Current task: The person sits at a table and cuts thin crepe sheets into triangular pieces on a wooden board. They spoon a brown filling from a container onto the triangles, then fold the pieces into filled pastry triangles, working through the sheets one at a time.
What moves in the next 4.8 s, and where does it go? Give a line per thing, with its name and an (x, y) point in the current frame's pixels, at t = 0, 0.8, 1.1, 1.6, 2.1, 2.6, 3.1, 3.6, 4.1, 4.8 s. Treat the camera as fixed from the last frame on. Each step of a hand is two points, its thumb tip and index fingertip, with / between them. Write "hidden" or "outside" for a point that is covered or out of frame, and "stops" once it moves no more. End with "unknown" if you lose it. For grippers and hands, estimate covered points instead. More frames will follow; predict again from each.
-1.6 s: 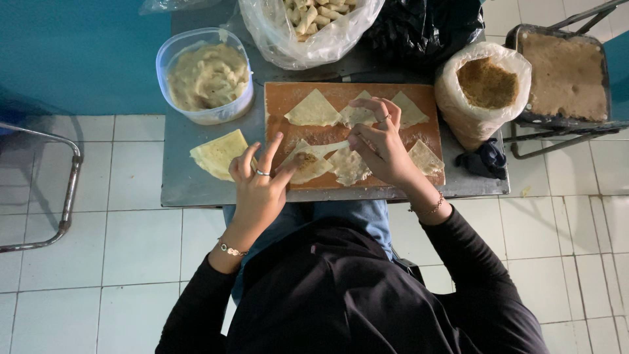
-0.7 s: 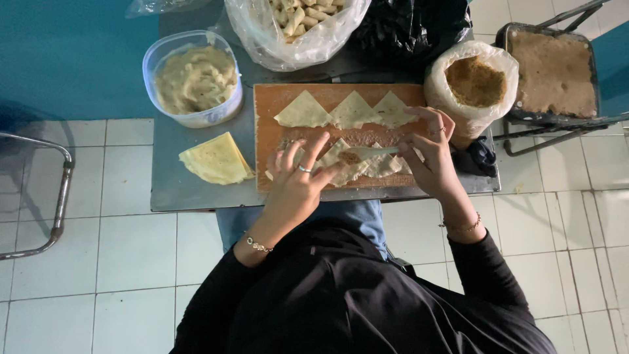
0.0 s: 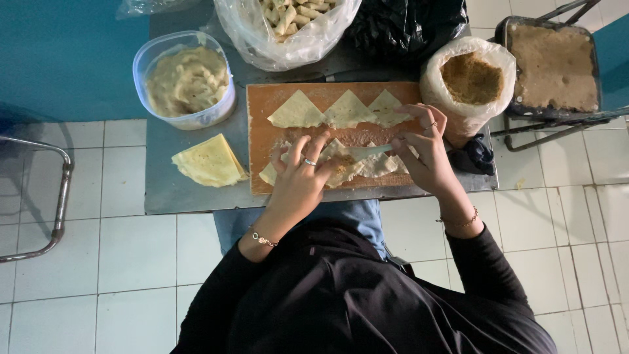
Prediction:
white plastic spoon: (368, 150) (402, 152) (402, 151) (412, 150) (496, 82) (489, 82) (479, 70) (332, 95) (326, 92) (327, 93)
left hand: (322, 172)/(336, 161) (361, 166)/(381, 157) (360, 169)/(374, 162) (355, 169)/(364, 161) (375, 172)/(366, 165) (373, 174)/(371, 166) (307, 161)/(312, 150) (268, 130)/(276, 116) (282, 123)/(297, 101) (282, 127)/(297, 106)
right hand: (393, 146)/(392, 147) (428, 155)/(429, 153) (428, 152)/(427, 153) (439, 147)/(435, 152) (516, 100)/(510, 102) (522, 92)/(513, 97) (516, 71)/(504, 74) (362, 79)/(353, 84) (350, 81)/(349, 85) (350, 80)/(347, 83)

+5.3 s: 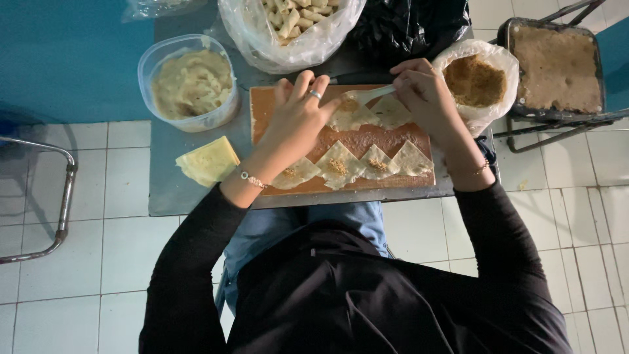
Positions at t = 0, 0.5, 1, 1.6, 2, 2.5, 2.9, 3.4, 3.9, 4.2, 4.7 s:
white plastic spoon: (372, 94) (381, 95) (385, 93) (421, 96) (422, 100) (423, 98) (442, 125) (435, 160) (437, 159) (443, 157) (498, 100)
left hand: (315, 119)/(338, 100) (328, 120)/(348, 108) (331, 114)/(349, 102) (365, 117)/(391, 104) (371, 117)/(393, 105) (366, 116)/(387, 107) (381, 133)/(402, 122) (393, 166)/(414, 155) (391, 166)/(404, 162) (390, 170)/(402, 164) (403, 166)/(399, 160)
right hand: (397, 84)/(394, 86) (404, 83)/(403, 83) (409, 82)/(408, 84) (446, 88)/(446, 93) (443, 94)/(442, 98) (447, 91)/(445, 87) (473, 126)/(468, 132) (460, 165)/(456, 170) (463, 163)/(457, 167) (473, 162)/(466, 167) (527, 111)/(524, 109)

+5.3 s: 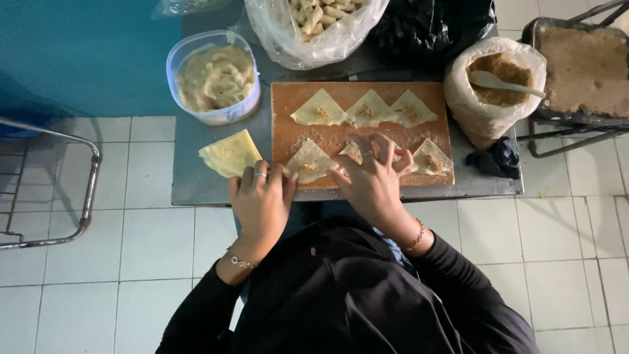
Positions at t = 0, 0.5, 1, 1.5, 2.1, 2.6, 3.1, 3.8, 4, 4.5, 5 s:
triangular crepe wrapper: (310, 163) (310, 162) (310, 159) (310, 159) (311, 156) (310, 154) (310, 153) stops
left hand: (294, 175)/(279, 169) (305, 178)/(299, 166) (310, 183)/(310, 160) (300, 181)/(316, 160) (305, 163)/(306, 149) (309, 174)/(305, 162) (312, 175)/(304, 166) (302, 166)/(302, 162) (295, 170)/(299, 165) (307, 167)/(308, 158) (301, 164)/(302, 155)
right hand: (329, 174)/(336, 163) (322, 170)/(328, 156) (323, 180)/(324, 150) (320, 188)/(321, 152) (319, 169)/(317, 163) (319, 174)/(313, 162) (316, 172)/(314, 163) (317, 169)/(309, 163) (317, 169)/(311, 162) (321, 169)/(314, 159) (322, 166)/(313, 153)

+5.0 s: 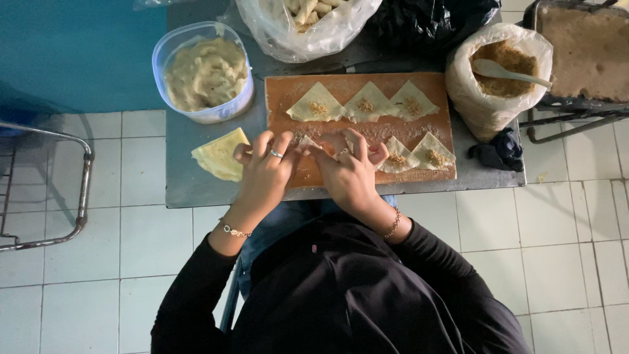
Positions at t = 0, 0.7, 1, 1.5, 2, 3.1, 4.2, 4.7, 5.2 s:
triangular crepe wrapper: (356, 143) (356, 143) (356, 143) (356, 143) (356, 143) (354, 157) (352, 157) (353, 152) (353, 149)
left hand: (298, 158)/(299, 149) (295, 156)/(301, 135) (287, 160)/(296, 132) (292, 146)/(292, 113) (278, 160)/(282, 138) (342, 163)/(342, 153) (343, 171)/(346, 163) (349, 165)/(346, 157) (346, 164)/(344, 159)
right hand: (320, 160)/(310, 147) (319, 155)/(308, 139) (319, 154)/(309, 136) (320, 148)/(307, 130) (332, 114)/(331, 107) (371, 165)/(375, 155) (359, 184)/(361, 153) (360, 171)/(364, 155) (360, 168)/(359, 159)

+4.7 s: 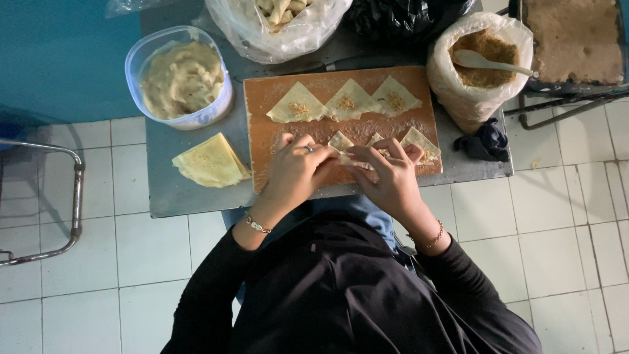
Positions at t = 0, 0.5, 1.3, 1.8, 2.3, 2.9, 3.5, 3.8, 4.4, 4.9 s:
triangular crepe wrapper: (341, 149) (341, 147) (341, 144) (341, 144) (339, 143) (336, 140) (341, 133) (341, 130) (335, 127) hidden
left hand: (338, 163)/(335, 156) (335, 162)/(332, 157) (339, 161)/(332, 153) (340, 161)/(332, 149) (328, 164)/(328, 151) (325, 162)/(329, 140) (325, 155)/(332, 125) (326, 156)/(334, 123) (303, 157)/(306, 140) (344, 163)/(339, 151)
right hand: (349, 168)/(352, 153) (349, 165)/(347, 157) (345, 163)/(346, 156) (342, 165)/(343, 153) (345, 157)/(340, 148) (347, 151)/(339, 141) (351, 153)/(340, 132) (353, 150)/(341, 132) (344, 130)/(344, 123) (376, 96)/(371, 61)

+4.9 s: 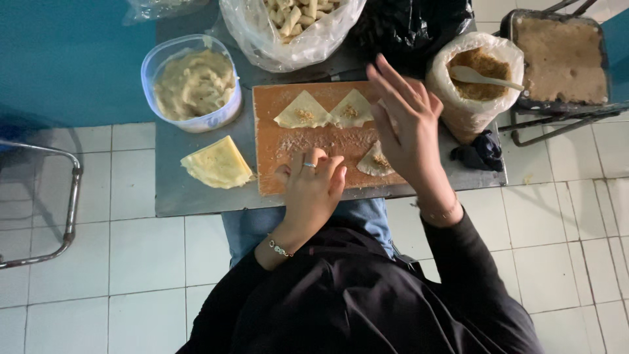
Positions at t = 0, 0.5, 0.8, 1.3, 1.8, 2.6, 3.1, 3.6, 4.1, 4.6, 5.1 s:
left hand: (344, 171)/(340, 159) (361, 170)/(353, 163) (358, 172)/(365, 157) (374, 172)/(388, 145) (377, 175)/(378, 167) (377, 176)/(372, 164) (373, 161)/(371, 155) (375, 165)/(367, 159) (369, 165)/(365, 155) (375, 162)/(367, 149) (361, 171)/(366, 154)
right hand: (376, 107)/(372, 75) (394, 171)/(401, 158) (391, 172)/(394, 163) (397, 168)/(398, 147) (394, 168)/(398, 146) (384, 168)/(393, 143) (383, 164)/(384, 160) (383, 170)/(386, 145) (378, 165)/(381, 150) (376, 166)/(378, 146) (386, 162)/(383, 149)

